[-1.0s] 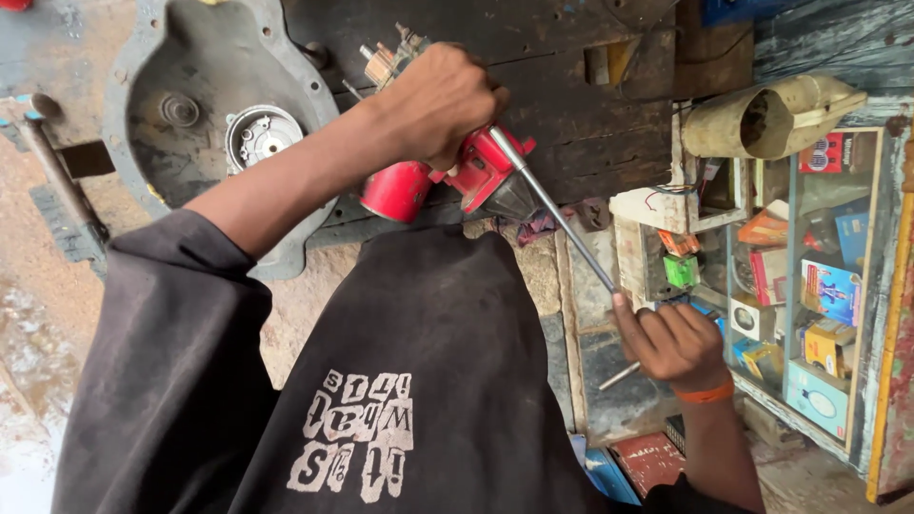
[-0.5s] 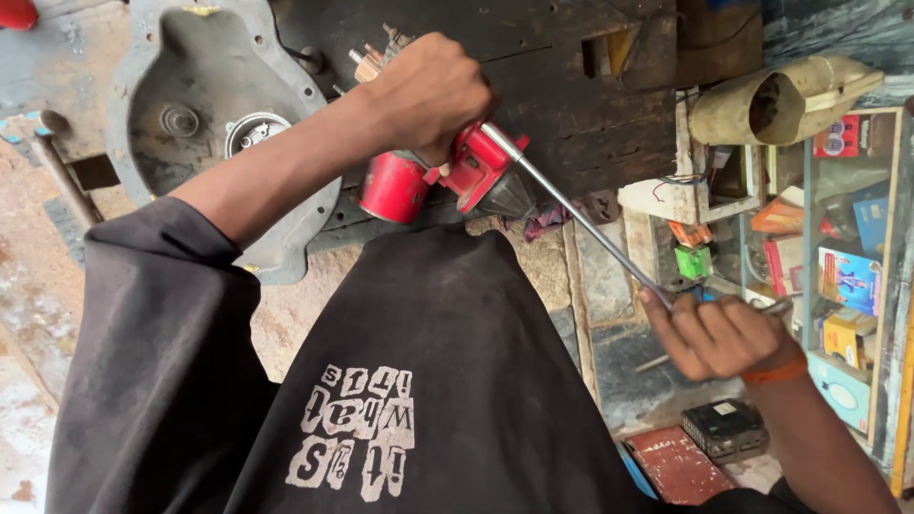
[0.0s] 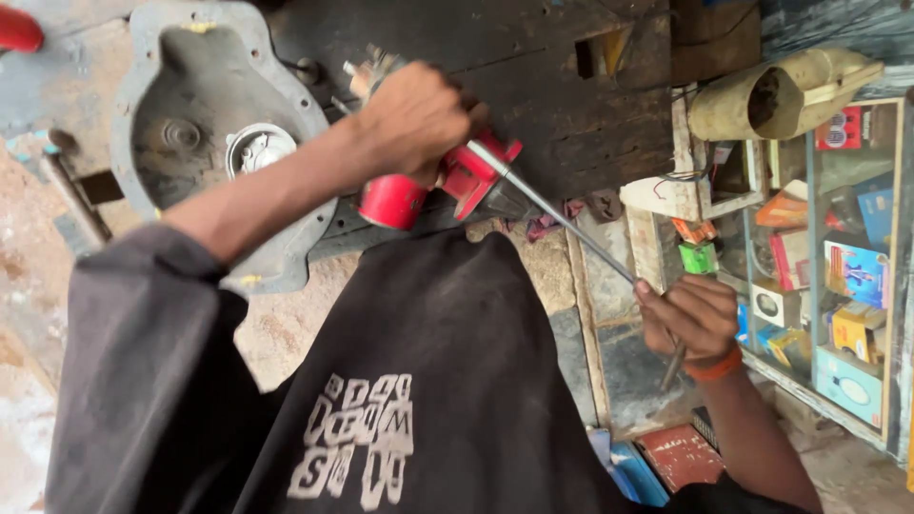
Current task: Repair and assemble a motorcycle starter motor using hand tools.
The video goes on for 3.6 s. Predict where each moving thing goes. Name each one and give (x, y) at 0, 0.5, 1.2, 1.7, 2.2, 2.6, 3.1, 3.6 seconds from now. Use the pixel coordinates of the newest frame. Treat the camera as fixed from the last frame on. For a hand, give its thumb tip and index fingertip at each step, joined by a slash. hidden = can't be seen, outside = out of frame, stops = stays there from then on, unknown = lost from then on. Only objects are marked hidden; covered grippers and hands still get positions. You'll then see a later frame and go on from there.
T-handle socket wrench: (574, 231) (581, 251) (584, 247) (578, 236) (670, 247) (584, 149) (481, 83) hidden
red and black starter motor: (443, 136) (447, 141) (451, 145) (445, 127) (456, 132) (466, 140) (481, 150) (438, 181)
red cylindrical motor housing: (391, 201) (391, 201) (391, 201) (391, 201) (391, 201) (391, 201) (391, 201) (384, 235)
left hand: (427, 169)/(456, 128) (438, 170)/(463, 125) (436, 166)/(464, 115) (445, 151)/(461, 111) (448, 167)/(474, 118) (473, 181)/(479, 115) (465, 189)/(475, 119) (418, 256)/(401, 234)
right hand: (651, 305)/(627, 290) (653, 324)/(632, 304) (640, 298)/(641, 285) (649, 296)/(648, 275) (709, 320)/(704, 312) (627, 200)/(619, 203) (598, 129)/(608, 110) (445, 153)/(441, 107)

